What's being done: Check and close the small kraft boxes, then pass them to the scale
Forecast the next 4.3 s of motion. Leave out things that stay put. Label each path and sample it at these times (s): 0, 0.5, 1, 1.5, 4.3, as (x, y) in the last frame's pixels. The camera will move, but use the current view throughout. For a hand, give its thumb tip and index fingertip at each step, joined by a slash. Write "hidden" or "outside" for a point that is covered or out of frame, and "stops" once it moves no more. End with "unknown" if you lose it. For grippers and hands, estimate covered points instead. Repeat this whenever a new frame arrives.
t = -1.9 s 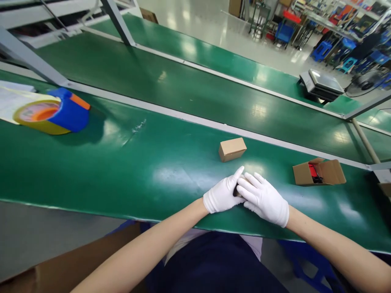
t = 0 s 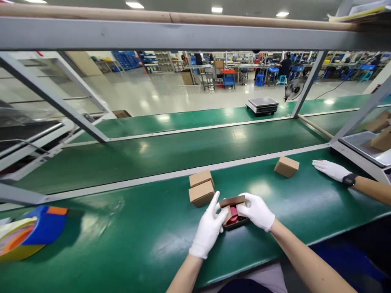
small kraft box: (235, 213) (232, 216) (235, 214) (215, 214) (203, 198)
small kraft box: (287, 167) (287, 167) (287, 167) (282, 166) (205, 217)
left hand: (223, 208)/(216, 193) (231, 228)/(231, 210) (236, 226)/(239, 210) (213, 224)/(216, 213) unknown
right hand: (240, 206)/(236, 202) (243, 225)/(234, 208) (246, 223)/(236, 212) (283, 161)/(282, 159) (290, 193)/(284, 190)

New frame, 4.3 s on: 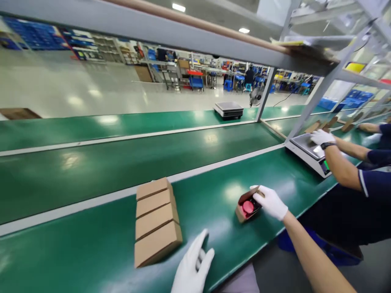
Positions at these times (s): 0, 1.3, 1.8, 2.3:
small kraft box: (249, 207) (221, 227) (220, 227) (218, 225)
right hand: (255, 193)/(250, 192) (230, 234)/(222, 224) (232, 237)/(221, 221) (231, 233)/(219, 221)

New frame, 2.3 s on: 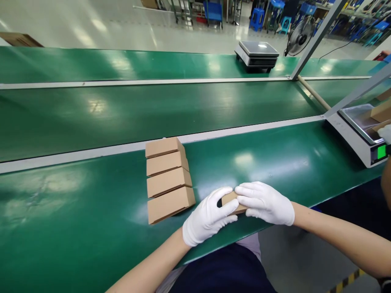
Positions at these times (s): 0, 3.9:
small kraft box: (163, 147) outside
small kraft box: (166, 164) outside
small kraft box: (169, 182) outside
small kraft box: (234, 203) outside
left hand: (232, 215)/(240, 203) outside
right hand: (248, 214)/(236, 201) outside

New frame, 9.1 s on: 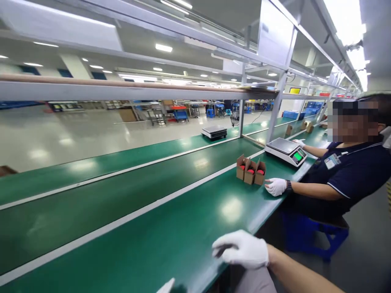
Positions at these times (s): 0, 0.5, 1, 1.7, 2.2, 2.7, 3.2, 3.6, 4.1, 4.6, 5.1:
small kraft box: (260, 174) (260, 174) (240, 192) (198, 238) (193, 240) (194, 237) (187, 242) (158, 234) stops
small kraft box: (250, 173) (250, 173) (234, 180) (191, 206) (191, 206) (191, 206) (191, 206) (190, 212) (202, 224) stops
small kraft box: (241, 168) (241, 168) (228, 173) (178, 199) stops
right hand: (223, 257)/(213, 248) (254, 152)/(246, 158) (239, 167)/(230, 170) (201, 228)/(196, 225) (207, 239)/(194, 225) (209, 234)/(196, 224) (211, 213)/(205, 206) (200, 196)/(204, 208) (208, 216)/(204, 215) (210, 234)/(199, 222) (209, 230)/(201, 222)

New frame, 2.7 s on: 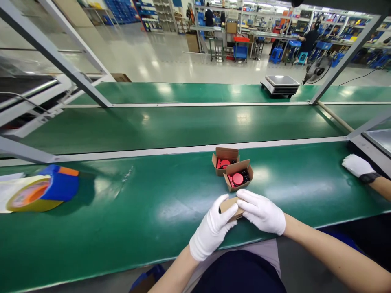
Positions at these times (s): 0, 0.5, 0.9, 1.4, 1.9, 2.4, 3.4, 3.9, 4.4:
small kraft box: (232, 208) (224, 206) (203, 188) stops
small kraft box: (238, 177) (238, 177) (234, 184) (242, 201) (243, 205) (242, 203) (207, 203) (202, 183) (202, 183)
small kraft box: (225, 161) (225, 161) (225, 161) (225, 161) (225, 161) (225, 161) (226, 163) (241, 199) (242, 196)
left hand: (230, 220)/(236, 208) (219, 214)/(227, 206) (215, 194)/(217, 180) (235, 202)/(230, 186) (238, 216)/(240, 199) (238, 214)/(243, 205) (202, 211)/(202, 204) (238, 213)/(245, 204) (236, 212)/(244, 201)
right hand: (246, 214)/(239, 204) (255, 197)/(251, 185) (248, 171)/(246, 182) (249, 194)/(245, 190) (248, 216)/(241, 199) (248, 212)/(242, 200) (227, 172)/(232, 154) unknown

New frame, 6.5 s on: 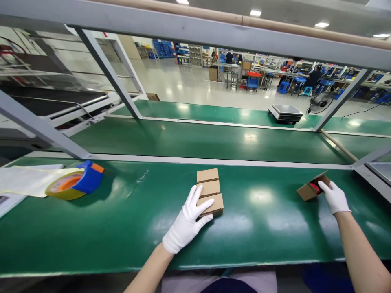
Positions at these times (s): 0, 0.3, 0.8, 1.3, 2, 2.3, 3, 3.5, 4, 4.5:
small kraft box: (208, 176) (210, 165) (212, 162) stops
small kraft box: (209, 189) (212, 175) stops
small kraft box: (211, 204) (212, 189) (213, 185) stops
small kraft box: (313, 188) (282, 202) (237, 216) (237, 221) (235, 218) (233, 219) (210, 201) stops
small kraft box: hidden hidden hidden hidden (314, 180) (314, 180) (293, 197) (247, 214) stops
left hand: (209, 213)/(213, 201) (212, 199)/(214, 190) (236, 215)/(228, 195) (231, 234)/(235, 217) (231, 233)/(237, 220) (231, 230)/(236, 222) (233, 225)/(241, 212) (239, 216)/(238, 202) (239, 229)/(245, 217) (241, 233)/(247, 221)
right hand: (320, 181)/(320, 181) (289, 194)/(288, 198) (246, 211)/(239, 211) (248, 229)/(241, 211) (245, 231)/(238, 214) (242, 231)/(235, 219) (302, 192)/(300, 187) (253, 210)/(250, 207) (254, 228)/(249, 213) (255, 236)/(247, 216)

